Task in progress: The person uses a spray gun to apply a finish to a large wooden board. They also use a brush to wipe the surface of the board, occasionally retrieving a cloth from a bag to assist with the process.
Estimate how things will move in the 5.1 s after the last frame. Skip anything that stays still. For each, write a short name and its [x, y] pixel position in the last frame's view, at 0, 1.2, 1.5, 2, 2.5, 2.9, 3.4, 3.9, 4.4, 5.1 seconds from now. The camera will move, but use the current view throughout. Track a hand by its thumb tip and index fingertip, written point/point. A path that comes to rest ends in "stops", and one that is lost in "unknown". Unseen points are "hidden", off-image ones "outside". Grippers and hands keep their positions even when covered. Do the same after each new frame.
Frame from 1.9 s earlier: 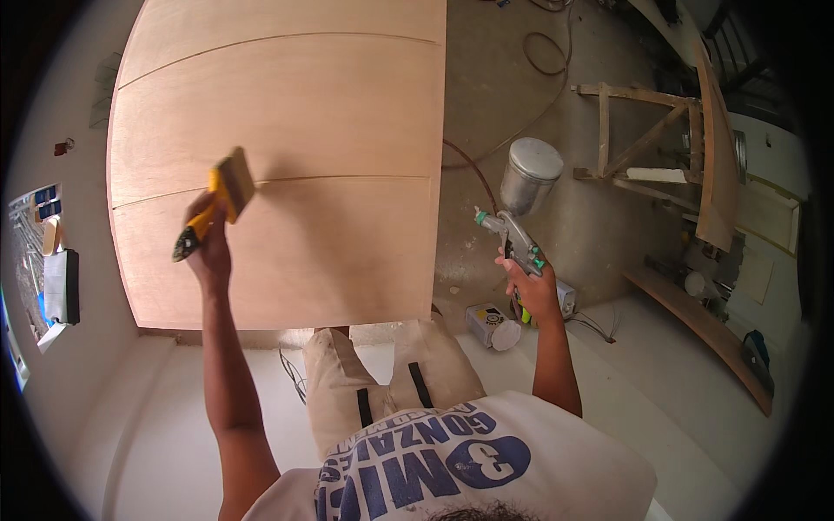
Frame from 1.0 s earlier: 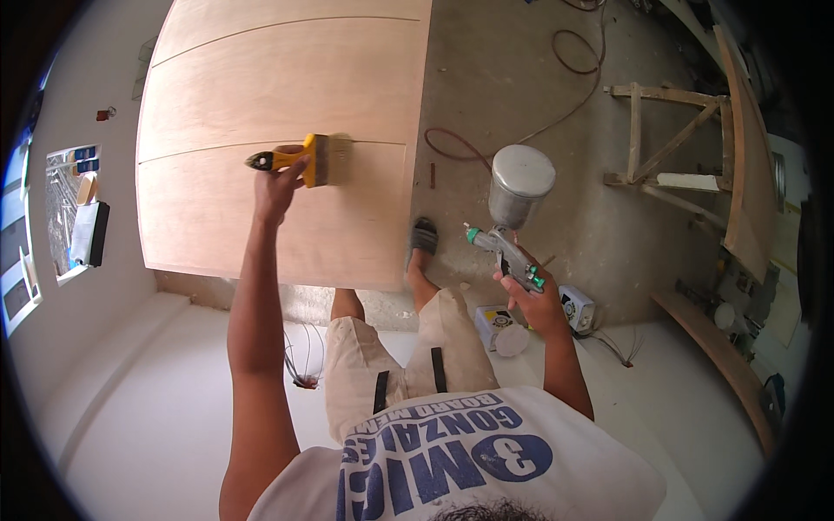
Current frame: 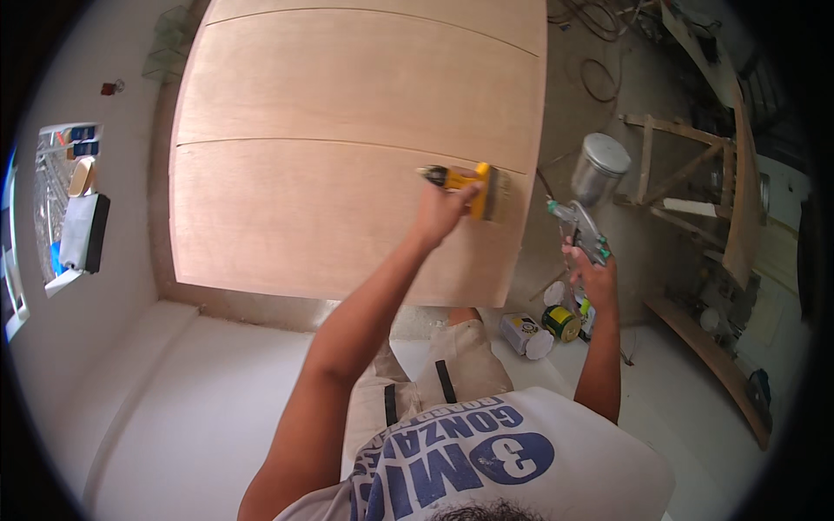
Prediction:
yellow-handled paintbrush: [472, 186] [339, 203] [226, 172] [339, 190] [247, 166] [466, 253] [431, 222] [220, 201] [413, 239] [319, 241]
metal spray gun with cup: [586, 212] [574, 229] [554, 235] [573, 229] [568, 227] [568, 240] [553, 253] [559, 245] [562, 238] [560, 247]
reddish air hose: [546, 186] [544, 167] [537, 153] [545, 177] [547, 186] [536, 168] [529, 168] [542, 186] [537, 188] [533, 175]
left hand: [477, 184]/[472, 178] [339, 204]/[334, 196] [232, 170]/[222, 167] [339, 190]/[333, 182] [250, 169]/[244, 165] [469, 260]/[465, 251] [433, 226]/[427, 217] [223, 200]/[215, 195] [417, 244]/[410, 235] [322, 240]/[315, 233]
right hand: [574, 248]/[575, 236] [567, 266]/[569, 242] [558, 271]/[556, 245] [567, 270]/[565, 251] [563, 271]/[563, 247] [565, 276]/[567, 253] [555, 292]/[553, 267] [562, 288]/[560, 261] stops

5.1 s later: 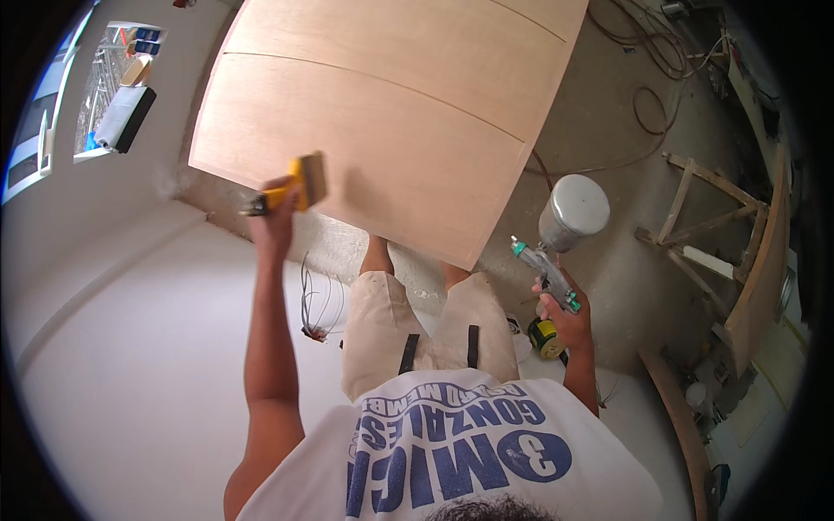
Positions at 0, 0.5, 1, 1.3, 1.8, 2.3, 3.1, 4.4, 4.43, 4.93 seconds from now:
yellow-handled paintbrush: [293, 189] [218, 186] [402, 216] [166, 143] [235, 137] [324, 135] [263, 114] [184, 132] [165, 127] [158, 87]
metal spray gun with cup: [553, 254] [550, 244] [549, 251] [548, 253] [553, 267] [550, 270] [556, 257] [286, 122] [284, 120] [266, 88]
reddish air hose: [542, 167] [646, 96] [646, 76] [655, 80] [656, 81] [641, 146] [546, 178] outside outside outside
left hand: [296, 189]/[292, 180] [219, 186]/[215, 179] [403, 224]/[399, 212] [169, 150]/[164, 144] [231, 132]/[230, 127] [324, 163]/[334, 141] [274, 119]/[269, 115] [184, 130]/[184, 128] [170, 126]/[169, 124] [168, 84]/[165, 81]
right hand: [544, 296]/[551, 266] [543, 295]/[546, 264] [542, 303]/[543, 274] [538, 304]/[539, 275] [538, 309]/[540, 284] [533, 310]/[541, 286] [539, 296]/[551, 271] [271, 181]/[280, 171] [270, 180]/[279, 170] [249, 147]/[261, 133]

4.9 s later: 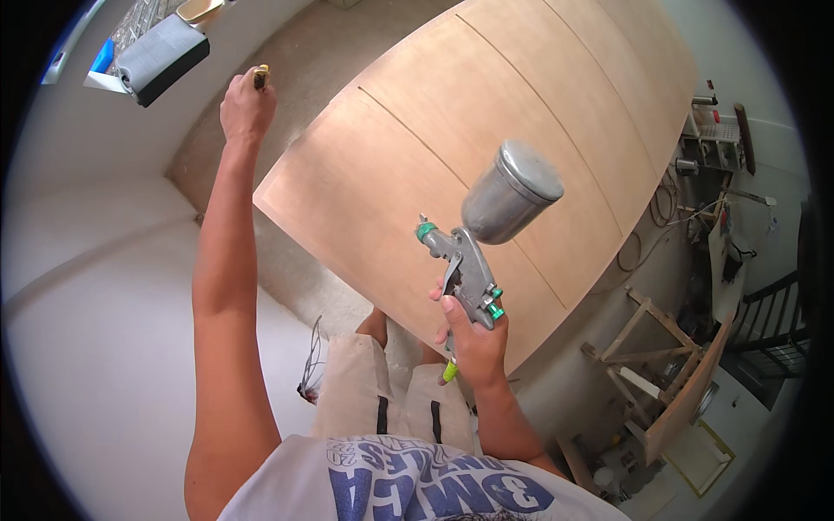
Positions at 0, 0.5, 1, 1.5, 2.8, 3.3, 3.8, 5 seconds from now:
yellow-handled paintbrush: [262, 76] [352, 53] [329, 133] [327, 79] [269, 85] [298, 252] [284, 212] [461, 345]
metal spray gun with cup: [478, 242] [489, 259] [476, 259] [478, 274] [475, 280] [400, 310] [498, 305] [532, 425]
reddish air hose: [631, 251] [629, 261] [633, 263] [618, 263] [637, 275] [637, 270] [636, 278] [561, 360]
left hand: [279, 83]/[274, 73] [351, 54]/[348, 46] [322, 113]/[323, 109] [331, 81]/[330, 70] [273, 87]/[266, 80] [288, 246]/[286, 238] [282, 230]/[288, 219] [457, 356]/[458, 348]
right hand: [446, 300]/[447, 280] [458, 310]/[459, 292] [449, 310]/[450, 293] [450, 326]/[453, 304] [442, 329]/[447, 308] [390, 365]/[396, 327] [472, 351]/[472, 335] [518, 454]/[524, 435]

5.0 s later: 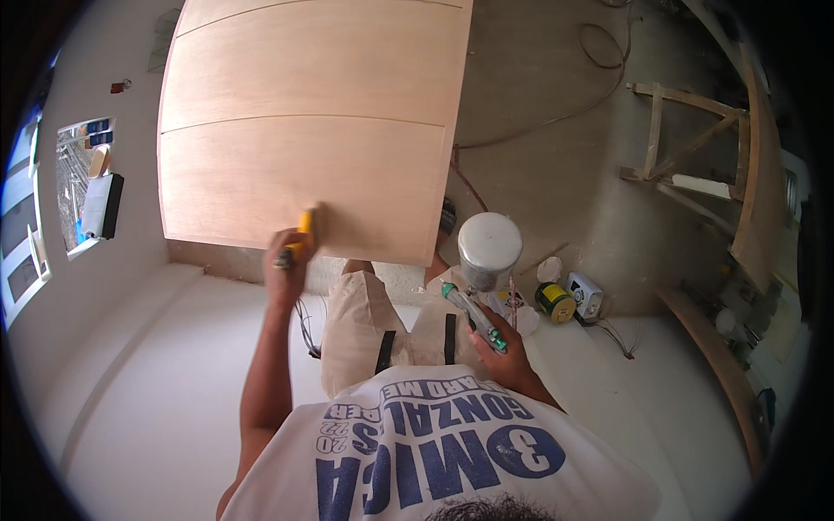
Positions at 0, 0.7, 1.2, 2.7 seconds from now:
yellow-handled paintbrush: [304, 234] [135, 205] [459, 237] [487, 184]
metal spray gun with cup: [481, 290] [414, 241] [533, 239] [562, 205]
reddish air hose: [469, 186] [483, 75] [473, 167] [477, 136]
left hand: [306, 246]/[302, 238] [141, 213]/[138, 206] [452, 254]/[455, 242] [475, 186]/[480, 174]
right hand: [474, 338]/[477, 309] [403, 291]/[412, 258] [504, 286]/[517, 253] [528, 254]/[545, 223]

